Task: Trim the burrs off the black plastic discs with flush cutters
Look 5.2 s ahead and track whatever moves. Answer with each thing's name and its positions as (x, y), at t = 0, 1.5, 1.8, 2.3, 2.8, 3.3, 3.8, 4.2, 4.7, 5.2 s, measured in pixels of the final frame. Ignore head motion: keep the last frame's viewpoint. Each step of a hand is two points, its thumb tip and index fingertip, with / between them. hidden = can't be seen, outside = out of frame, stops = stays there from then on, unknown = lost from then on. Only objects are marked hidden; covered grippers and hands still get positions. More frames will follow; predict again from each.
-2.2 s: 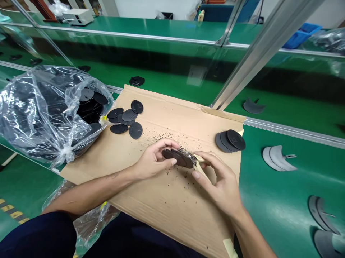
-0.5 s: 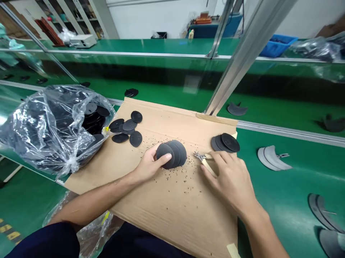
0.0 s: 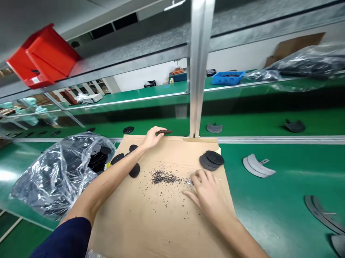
stack of black plastic plates: (164, 132) (154, 131) stops
stack of black plastic plates: (215, 128) (209, 141) (183, 177) (179, 179) (178, 180) (176, 191) (172, 192) (173, 193) (167, 195) (168, 198)
black plastic oval disc: (135, 171) (135, 171) (135, 171) (144, 159) (151, 161) (172, 187) (169, 187) (173, 191) (168, 195) (169, 199)
left hand: (161, 134)/(166, 132) (213, 150)/(211, 138) (170, 180)/(171, 165) (137, 168)/(138, 157) (150, 162)/(151, 159) (169, 187)/(172, 175) (166, 186)/(167, 174) (167, 189)/(170, 178) (169, 198)/(173, 183) (165, 197)/(174, 191)
right hand: (185, 186)/(192, 181) (204, 167)/(207, 163) (182, 177)/(182, 176) (179, 180)/(183, 187) (179, 182)/(184, 189) (174, 192)/(177, 201) (173, 192)/(176, 202) (171, 194)/(171, 195) (175, 199)/(165, 189) (176, 202)/(164, 194)

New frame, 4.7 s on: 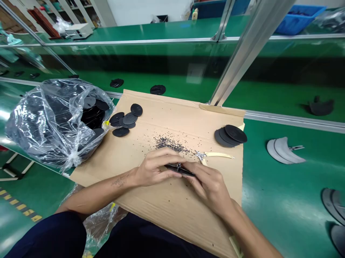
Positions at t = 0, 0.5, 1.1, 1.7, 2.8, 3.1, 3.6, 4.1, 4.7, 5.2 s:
flush cutters with cream handles: (208, 156) (208, 156) (212, 154) (216, 151) (195, 168) (197, 164) (207, 162) (195, 171) (195, 171) (206, 159)
stack of black plastic plates: (180, 171) (181, 174) (174, 161) (173, 161) (174, 164) (174, 167) (174, 150) (175, 167) (176, 170) (172, 124)
black plastic oval disc: (178, 168) (180, 172) (172, 159) hidden hidden hidden hidden hidden hidden hidden
left hand: (182, 174)/(189, 159) (178, 173)/(190, 168) (178, 164)/(182, 156) (178, 163)/(183, 154) (179, 168)/(184, 160) (178, 165)/(187, 156) (172, 153)/(170, 141) (175, 167)/(170, 161) (175, 171)/(170, 165) (173, 120)/(172, 116)
right hand: (187, 173)/(177, 162) (186, 176)/(175, 167) (189, 174)/(190, 153) (220, 148)/(201, 145) (194, 166)/(190, 158) (197, 162)/(193, 154) (202, 158)/(198, 145) (193, 165)/(193, 161) (199, 165)/(195, 165) (205, 157)/(214, 156)

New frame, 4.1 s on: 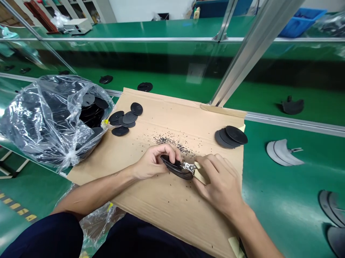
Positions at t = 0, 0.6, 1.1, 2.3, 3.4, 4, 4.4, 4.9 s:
flush cutters with cream handles: (196, 171) (195, 171) (206, 159) (194, 163) (214, 156) stops
stack of black plastic plates: (176, 168) (177, 170) (173, 124) (165, 91) stops
stack of black plastic plates: (293, 106) (293, 106) (293, 106) (297, 113) (205, 162) (194, 171) (187, 169) (189, 172)
left hand: (176, 168)/(171, 162) (177, 172)/(170, 166) (174, 120)/(173, 116) (305, 115)/(298, 108) (197, 158)/(187, 149) (185, 163)/(187, 151) (183, 155)/(182, 153) (186, 156)/(186, 158)
right hand: (194, 166)/(194, 162) (200, 166)/(196, 166) (206, 158)/(214, 157) (193, 168)/(208, 159) (208, 163)/(206, 166) (194, 170)/(202, 179) (193, 169)/(195, 173) (195, 169)/(193, 170)

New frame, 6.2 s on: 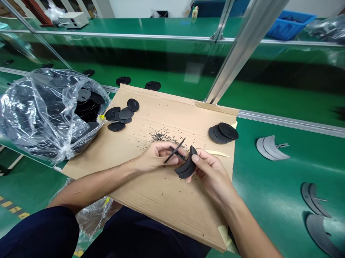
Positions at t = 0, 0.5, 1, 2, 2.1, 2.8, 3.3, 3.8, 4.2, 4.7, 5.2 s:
stack of black plastic plates: (185, 163) (182, 166) (180, 171) (181, 162) (183, 163) (182, 157) (193, 151) (192, 155) (182, 164) (180, 160) (180, 164)
black plastic oval disc: (133, 105) (133, 105) (133, 105) (133, 105) (133, 105) (133, 105) (133, 105) (153, 109) (179, 157) (177, 155) (178, 158)
left hand: (181, 159)/(183, 152) (183, 158)/(179, 159) (182, 168)/(180, 167) (176, 153)/(183, 148) (171, 139)/(182, 145) (180, 162)/(178, 152) (162, 128)/(163, 124) (151, 105)/(152, 97) (180, 156)/(188, 146) (173, 150)/(184, 141) (176, 156)/(185, 146)
right hand: (190, 154)/(188, 161) (182, 162)/(182, 165) (179, 167)/(182, 171) (180, 162)/(185, 168) (182, 160)/(184, 162) (179, 160)/(182, 164) (193, 146)/(189, 146) (195, 149)/(190, 150) (182, 159)/(183, 164) (182, 158)/(182, 163) (178, 160)/(183, 167)

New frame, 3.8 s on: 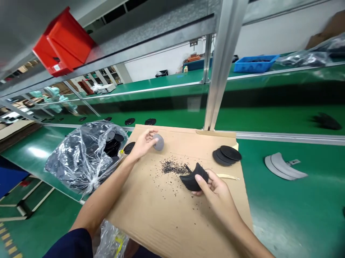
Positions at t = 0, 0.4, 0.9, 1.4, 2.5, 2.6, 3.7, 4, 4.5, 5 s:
flush cutters with cream handles: (223, 176) (223, 176) (223, 176) (223, 176) (223, 176) (223, 176) (223, 176) (223, 176) (206, 180) (199, 168)
stack of black plastic plates: (194, 178) (187, 188) (184, 185) (185, 189) (181, 188) (180, 190) (167, 212) (174, 214) (165, 162) (186, 168)
black plastic oval disc: (158, 142) (183, 181) (179, 178) (180, 181) (178, 184) (177, 186) (169, 207) (175, 209) (163, 156) hidden
left hand: (157, 139)/(157, 133) (183, 181)/(189, 171) (177, 176)/(184, 166) (180, 181)/(185, 171) (181, 189)/(188, 180) (182, 190)/(187, 182) (175, 209)/(176, 209) (183, 208)/(180, 208) (159, 149)/(167, 154) (171, 161)/(174, 159)
right hand: (195, 172)/(193, 175) (186, 184)/(189, 190) (186, 183)/(187, 188) (183, 185)/(189, 193) (189, 189)/(182, 192) (189, 190)/(183, 193) (177, 209)/(175, 209) (181, 207)/(183, 212) (206, 188)/(209, 174) (204, 169)/(200, 174)

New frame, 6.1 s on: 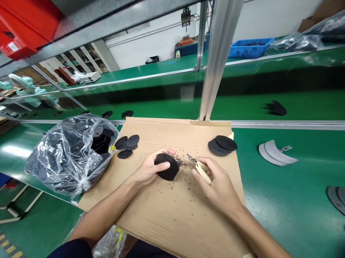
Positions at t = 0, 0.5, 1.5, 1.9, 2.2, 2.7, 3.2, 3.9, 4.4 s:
flush cutters with cream handles: (199, 168) (187, 178) (195, 169) (193, 177) (191, 181) (190, 182) (191, 177) (204, 171) (205, 176)
stack of black plastic plates: (167, 167) (165, 176) (162, 161) (176, 171) (172, 180) (170, 182) (168, 179) (165, 120) (167, 115)
left hand: (170, 161)/(173, 155) (168, 179)/(172, 170) (167, 160)/(171, 153) (177, 175)/(177, 164) (171, 182)/(175, 174) (170, 185)/(172, 176) (168, 181)/(170, 175) (166, 120)/(166, 119) (164, 116)/(166, 119)
right hand: (194, 168)/(194, 163) (188, 180)/(182, 170) (198, 168)/(195, 163) (186, 179)/(182, 173) (192, 180)/(184, 170) (191, 178)/(187, 174) (193, 175)/(190, 170) (204, 168)/(205, 168) (191, 174)/(203, 171)

